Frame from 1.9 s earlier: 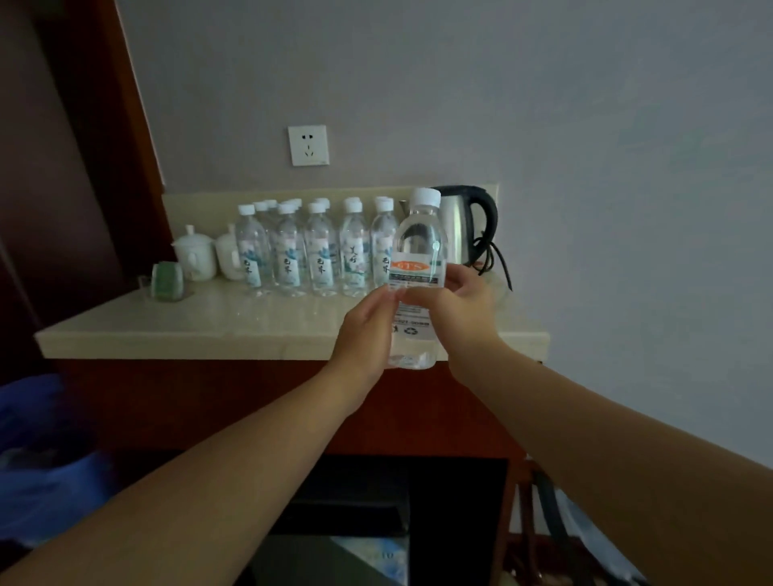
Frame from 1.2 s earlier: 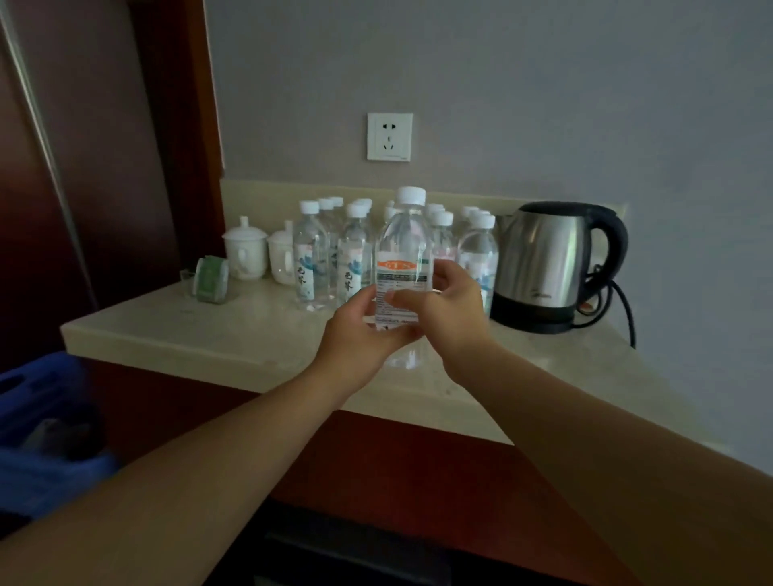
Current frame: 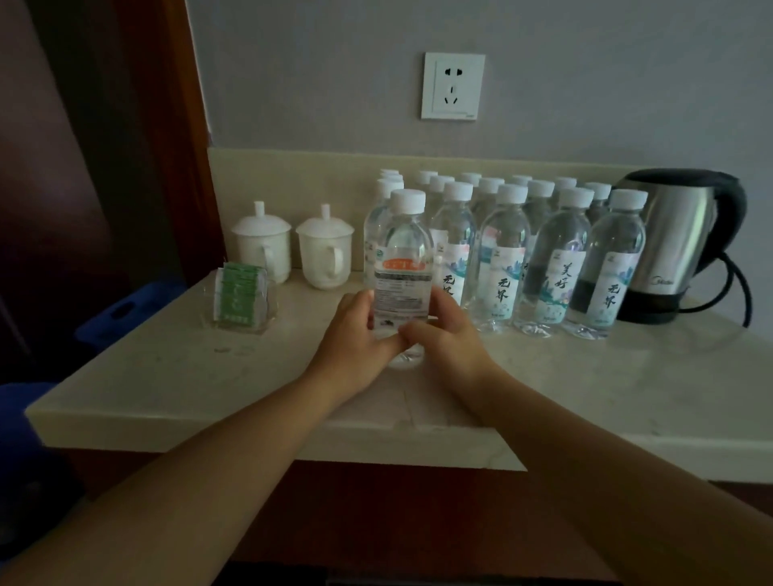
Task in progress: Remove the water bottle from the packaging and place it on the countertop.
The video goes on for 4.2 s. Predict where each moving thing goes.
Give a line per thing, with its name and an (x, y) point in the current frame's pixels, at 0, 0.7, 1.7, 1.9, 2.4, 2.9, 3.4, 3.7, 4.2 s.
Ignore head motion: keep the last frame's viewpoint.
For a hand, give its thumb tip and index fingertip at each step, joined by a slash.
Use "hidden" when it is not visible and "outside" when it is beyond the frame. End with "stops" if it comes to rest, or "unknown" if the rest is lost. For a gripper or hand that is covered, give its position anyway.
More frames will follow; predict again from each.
clear water bottle with white cap: (402, 278) (380, 267) (382, 266) (379, 272) (383, 273) (383, 273) hidden hidden hidden
left hand: (420, 331)/(402, 302) (414, 343)/(374, 273) (391, 343)/(356, 268) (388, 339)/(348, 276) (428, 357)/(416, 331) outside outside outside outside
right hand: (404, 328)/(398, 291) (373, 328)/(386, 301) (371, 333)/(401, 307) (414, 314)/(435, 303) (518, 363)/(521, 338) outside outside outside outside

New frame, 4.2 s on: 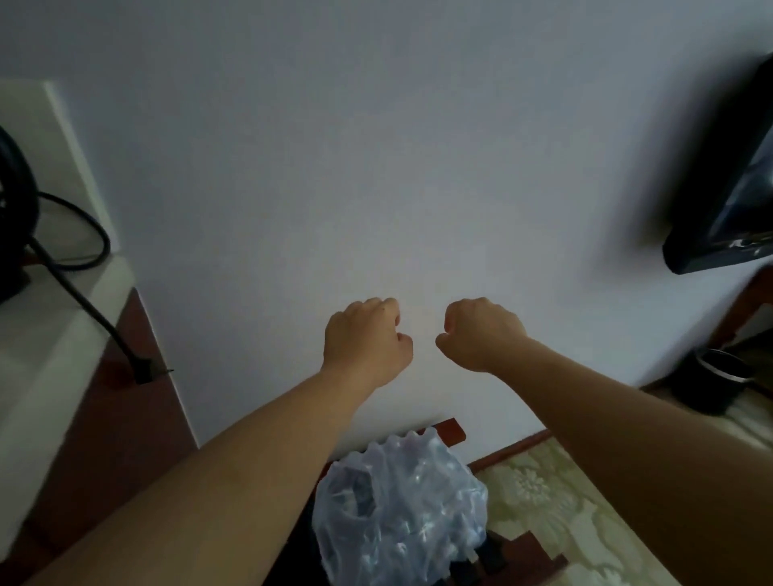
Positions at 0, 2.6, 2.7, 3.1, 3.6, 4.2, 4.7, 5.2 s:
clear water bottle with white cap: hidden hidden hidden (374, 500) (360, 491) (346, 474) (345, 467) outside
clear plastic bottle-pack wrapping: (401, 514) (413, 524) (414, 529) (411, 515) (411, 507) (391, 516) stops
right hand: (442, 330)/(449, 324) (408, 514)/(407, 508) (406, 515)/(406, 508) (397, 511)/(399, 504) (381, 502)/(385, 491) (347, 472)/(347, 479) (318, 526)/(358, 472) outside

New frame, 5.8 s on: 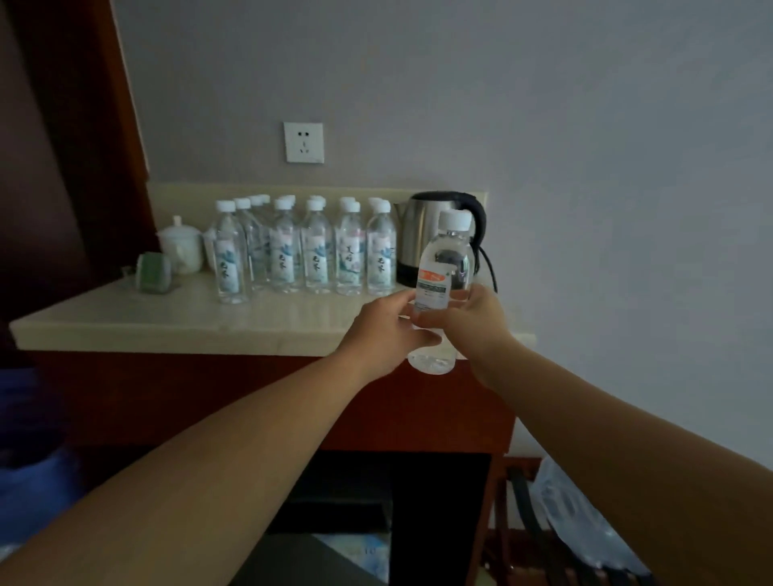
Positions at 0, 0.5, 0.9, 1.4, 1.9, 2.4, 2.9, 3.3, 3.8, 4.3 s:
clear water bottle with white cap: (443, 291) (305, 269) (287, 260) (262, 249) (253, 245) stops
left hand: (435, 338)/(437, 297) (326, 315)/(328, 280) (301, 299)/(302, 270) (282, 282)/(275, 260) (283, 290)/(263, 283) (262, 288)/(264, 280) (266, 292)/(258, 255) (263, 298)/(254, 261) stops
right hand: (414, 320)/(432, 296) (299, 303)/(308, 279) (282, 291)/(284, 273) (273, 284)/(276, 263) (268, 280)/(275, 269) (284, 290)/(289, 279) (278, 293)/(280, 275) (284, 289)/(281, 286) (276, 290)/(293, 277) (274, 288)/(294, 273)

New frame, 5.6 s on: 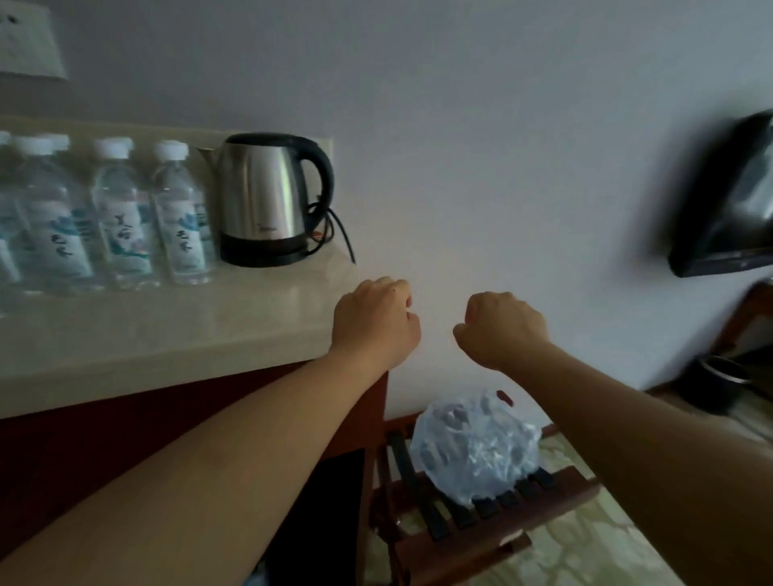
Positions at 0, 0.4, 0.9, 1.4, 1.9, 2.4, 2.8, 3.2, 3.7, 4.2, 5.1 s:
clear water bottle with white cap: hidden hidden hidden hidden hidden hidden hidden hidden hidden (469, 432) (470, 380)
clear plastic bottle-pack wrapping: (475, 447) (475, 447) (475, 447) (475, 447) (475, 447) (475, 447) (481, 448) (480, 454) (477, 453) (485, 433) (497, 441)
left hand: (404, 303)/(407, 298) (509, 287)/(508, 285) (497, 264)/(493, 264) (504, 283)/(499, 283) (484, 355)/(481, 357) (462, 425)/(465, 429) (483, 447)/(473, 429) (475, 453)/(473, 436) (461, 463)/(461, 454) (470, 437)/(458, 418) (468, 401)/(457, 385)
right hand: (466, 323)/(473, 324) (542, 300)/(552, 305) (541, 272)/(545, 275) (525, 286)/(532, 287) (491, 354)/(495, 353) (482, 420)/(483, 421) (497, 441)/(497, 439) (501, 443)/(500, 437) (498, 442)/(498, 441) (496, 436)/(491, 432) (456, 374)/(454, 392)

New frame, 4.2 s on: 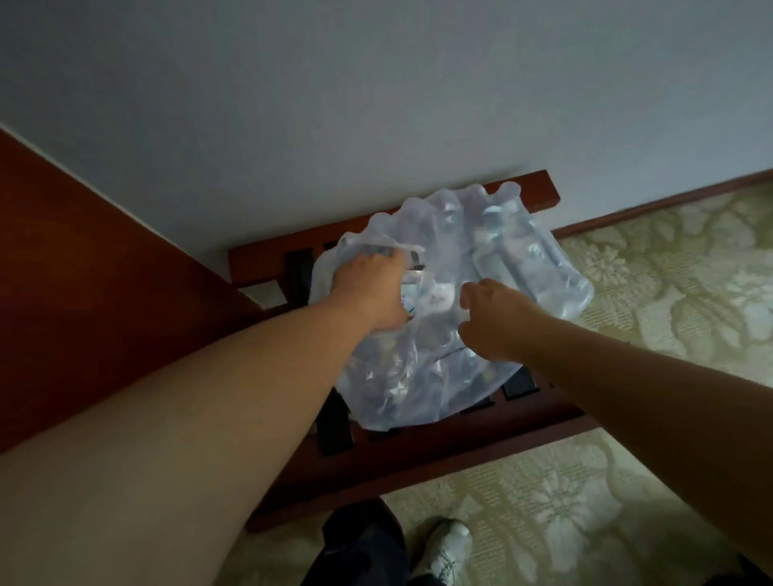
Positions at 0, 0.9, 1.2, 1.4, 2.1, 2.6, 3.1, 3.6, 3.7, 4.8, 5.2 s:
clear water bottle with white cap: (413, 290) (81, 420) hidden hidden hidden hidden hidden hidden hidden hidden hidden
clear plastic bottle-pack wrapping: (444, 302) (430, 321) stops
left hand: (410, 304)/(397, 256) (228, 399)/(143, 342) unknown
right hand: (465, 316)/(461, 296) (164, 261)/(240, 303) unknown

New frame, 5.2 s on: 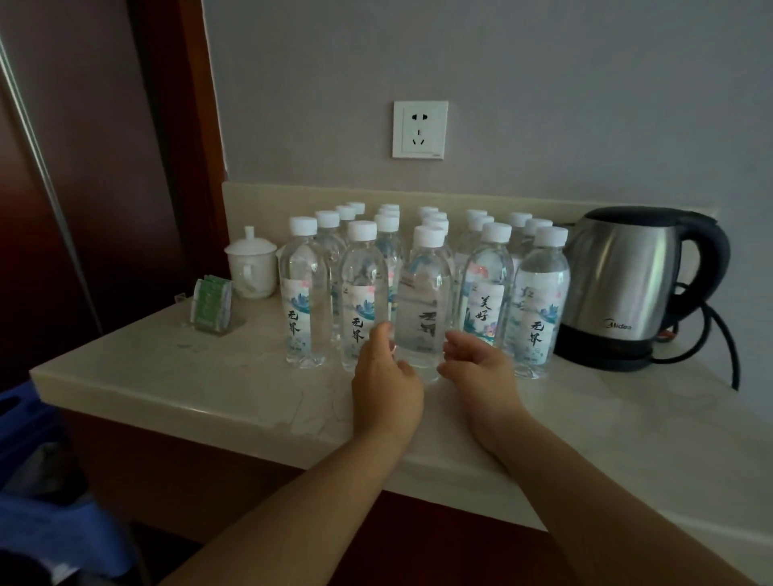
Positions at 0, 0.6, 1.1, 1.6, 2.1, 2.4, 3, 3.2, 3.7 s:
left hand: (397, 357)/(391, 319) (394, 366)/(391, 317) (393, 365)/(391, 318) (389, 365)/(390, 324) (475, 376)/(487, 379) (672, 431)/(675, 423) outside outside outside
right hand: (439, 372)/(435, 331) (461, 381)/(438, 340) (457, 373)/(445, 336) (460, 368)/(452, 338) (549, 410)/(551, 395) outside outside outside outside

